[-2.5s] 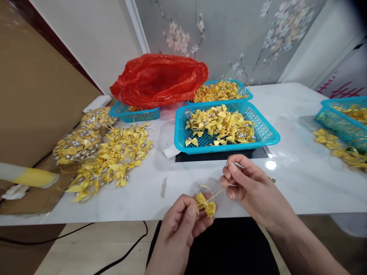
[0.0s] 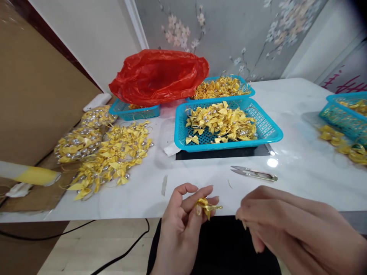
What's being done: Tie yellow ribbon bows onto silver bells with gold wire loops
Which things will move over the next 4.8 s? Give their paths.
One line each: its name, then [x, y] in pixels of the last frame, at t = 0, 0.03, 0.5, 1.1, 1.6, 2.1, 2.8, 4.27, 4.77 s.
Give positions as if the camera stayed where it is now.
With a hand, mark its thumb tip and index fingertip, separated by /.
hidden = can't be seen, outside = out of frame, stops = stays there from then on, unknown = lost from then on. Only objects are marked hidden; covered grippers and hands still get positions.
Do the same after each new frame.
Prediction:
yellow ribbon bow with silver bell and gold loop: [206, 206] [206, 205] [198, 203] [203, 201] [214, 196] [206, 193] [203, 193] [208, 197] [183, 214]
metal thread snips: [254, 173] [254, 173] [254, 173] [254, 173] [254, 160] [242, 207] [226, 209] [251, 171] [252, 185]
sewing needle with yellow thread: [237, 218] [239, 220] [257, 195] [272, 174] [263, 193] [263, 193] [263, 193] hidden hidden
left hand: [206, 197]/[198, 191] [205, 197]/[197, 190] [196, 196]/[189, 190] [209, 204]/[189, 183] [216, 200]/[218, 194] [208, 193]/[208, 181] [205, 194]/[203, 183] [207, 192]/[193, 174] [178, 211]/[181, 194]

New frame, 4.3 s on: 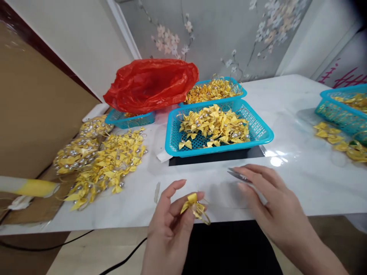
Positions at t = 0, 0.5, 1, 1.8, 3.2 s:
yellow ribbon bow with silver bell and gold loop: [195, 206] [170, 225] [92, 264] [91, 261] [117, 229]
metal thread snips: [242, 176] [243, 187] stops
left hand: [194, 201]/[182, 183] [165, 223]/[168, 204] outside [86, 270]/outside [100, 223]/[118, 221]

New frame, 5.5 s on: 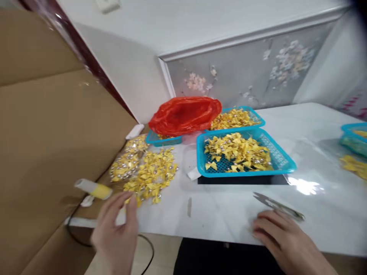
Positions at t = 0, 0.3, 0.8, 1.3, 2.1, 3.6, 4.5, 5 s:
sewing needle with yellow thread: hidden [257, 213] [262, 195] [258, 177] [248, 181] [273, 191] hidden hidden
right hand: [256, 228]/[251, 228] [259, 213]/[259, 223] [265, 194]/[266, 207] [260, 172]/[265, 187] [250, 175]/[256, 190] [288, 178]/[291, 193] unknown

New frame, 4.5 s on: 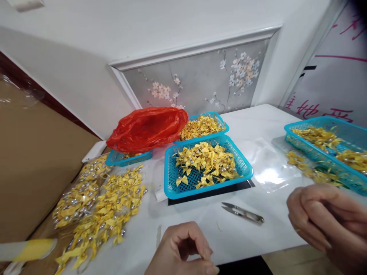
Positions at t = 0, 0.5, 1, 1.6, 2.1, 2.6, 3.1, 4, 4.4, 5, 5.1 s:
yellow ribbon bow with silver bell and gold loop: [182, 180] [182, 180] [185, 172] [188, 173] [201, 217] [196, 227] [193, 237] [198, 249] [198, 239] [200, 242] [200, 243]
left hand: [218, 269]/[204, 261] [194, 184]/[194, 177] [193, 171]/[192, 164] [193, 170]/[190, 175] [203, 225]/[211, 196] [182, 227]/[187, 217] [183, 237]/[185, 240] [191, 255]/[194, 248] [186, 236]/[190, 238] [191, 245]/[191, 237] [190, 247]/[191, 239]

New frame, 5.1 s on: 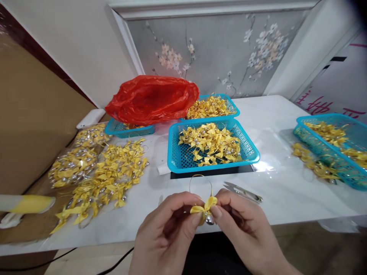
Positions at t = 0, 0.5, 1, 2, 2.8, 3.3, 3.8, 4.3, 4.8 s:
yellow ribbon bow with silver bell and gold loop: [205, 209] [205, 210] [196, 197] [198, 199] [203, 206] [204, 210] [206, 208] [205, 202] [203, 204]
left hand: [199, 211]/[202, 203] [195, 211]/[202, 213] [192, 209]/[191, 196] [200, 208]/[194, 200] [202, 211]/[198, 206] [202, 215]/[197, 209] [203, 212]/[198, 210] [203, 203]/[200, 196] [206, 210]/[201, 201]
right hand: [212, 205]/[210, 222] [217, 205]/[208, 215] [219, 201]/[212, 208] [224, 206]/[206, 206] [221, 206]/[206, 214] [216, 205]/[203, 214] [215, 206]/[205, 215] [212, 205]/[209, 199] [215, 205]/[208, 207]

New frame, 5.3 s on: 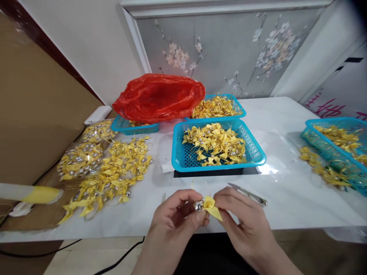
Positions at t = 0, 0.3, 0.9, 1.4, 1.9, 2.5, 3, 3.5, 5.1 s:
yellow ribbon bow with silver bell and gold loop: [208, 206] [208, 206] [208, 202] [206, 200] [207, 200] [207, 200] [208, 203] [211, 210] [183, 188]
left hand: [208, 209]/[202, 200] [207, 209]/[203, 201] [204, 207]/[201, 200] [198, 198]/[200, 196] [203, 206]/[202, 192] [197, 203]/[204, 192] [195, 203]/[202, 200] [207, 218]/[203, 207] [181, 194]/[184, 192]
right hand: [218, 206]/[209, 214] [219, 209]/[205, 214] [220, 206]/[208, 209] [218, 210]/[206, 217] [221, 210]/[208, 209] [222, 209]/[210, 207] [222, 209]/[210, 209] [225, 206]/[214, 214] [218, 220]/[212, 238]

